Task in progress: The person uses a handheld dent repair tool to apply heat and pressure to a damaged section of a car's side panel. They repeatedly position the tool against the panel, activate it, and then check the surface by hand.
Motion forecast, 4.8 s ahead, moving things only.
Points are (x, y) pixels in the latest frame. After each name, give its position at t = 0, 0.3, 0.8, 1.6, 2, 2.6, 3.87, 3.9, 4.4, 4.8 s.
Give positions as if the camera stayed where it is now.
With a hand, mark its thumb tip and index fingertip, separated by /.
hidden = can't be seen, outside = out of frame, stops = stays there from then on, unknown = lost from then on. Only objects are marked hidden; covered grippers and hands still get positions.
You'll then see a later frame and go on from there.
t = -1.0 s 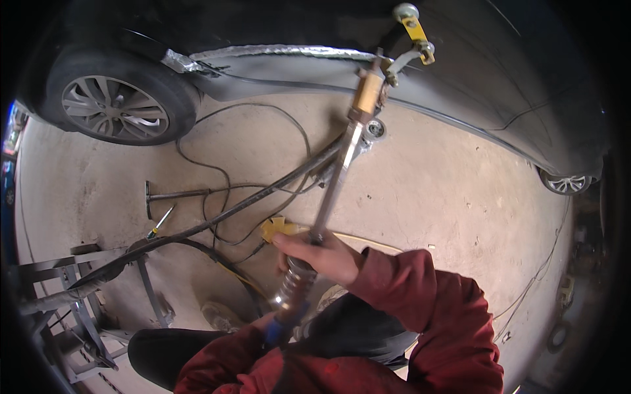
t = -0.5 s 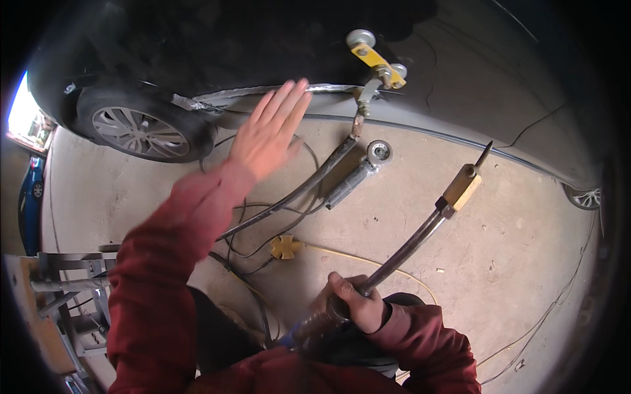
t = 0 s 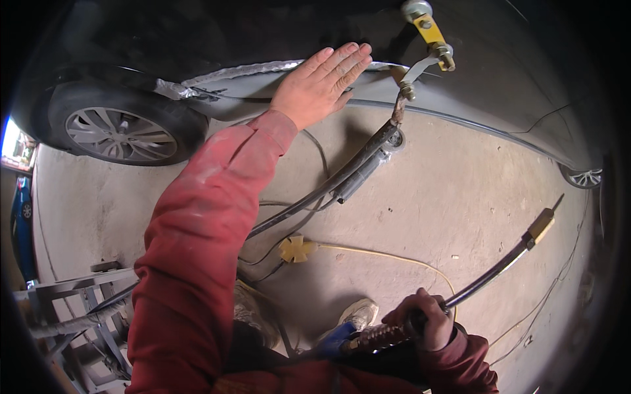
slide hammer dent puller with brass tip: (461, 296) (461, 325) (443, 348) (429, 339) (433, 332) (434, 330) (437, 333) (435, 333) (321, 236) (263, 212)
left hand: (345, 93)/(363, 57) (340, 106)/(361, 67) (319, 110)/(327, 72) (266, 97)/(223, 63) (309, 104)/(300, 61) (349, 87)/(386, 68) (329, 103)/(352, 73) (333, 102)/(357, 75) (232, 183)/(214, 141) (268, 316)/(279, 319)
right hand: (426, 287)/(398, 321) (431, 312)/(400, 332) (431, 328)/(401, 354) (416, 320)/(391, 343) (406, 320)/(384, 335) (403, 321)/(382, 330) (407, 317)/(383, 339) (406, 314)/(382, 341) (273, 255)/(273, 282) (222, 254)/(237, 282)

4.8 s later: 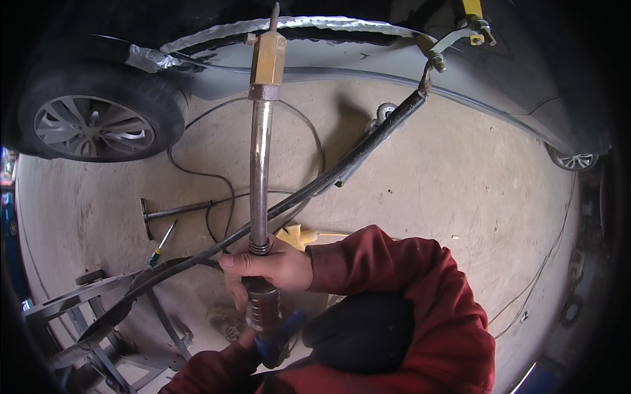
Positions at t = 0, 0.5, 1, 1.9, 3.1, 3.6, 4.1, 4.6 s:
slide hammer dent puller with brass tip: (259, 202) (299, 191) (321, 192) (323, 193) (321, 193) (321, 195) (314, 197) (320, 194)
left hand: (271, 317)/(284, 319) (275, 325)/(283, 333) (282, 319)/(291, 332) (277, 317)/(296, 322) (285, 321)/(296, 329) (287, 320)/(298, 327) (296, 320)/(306, 329) (291, 322)/(296, 332)
right hand: (221, 261)/(244, 293) (272, 227)/(286, 286) (296, 200)/(302, 269) (295, 219)/(306, 261) (291, 208)/(304, 263) (288, 223)/(302, 262) (284, 217)/(297, 266) (287, 208)/(299, 263)

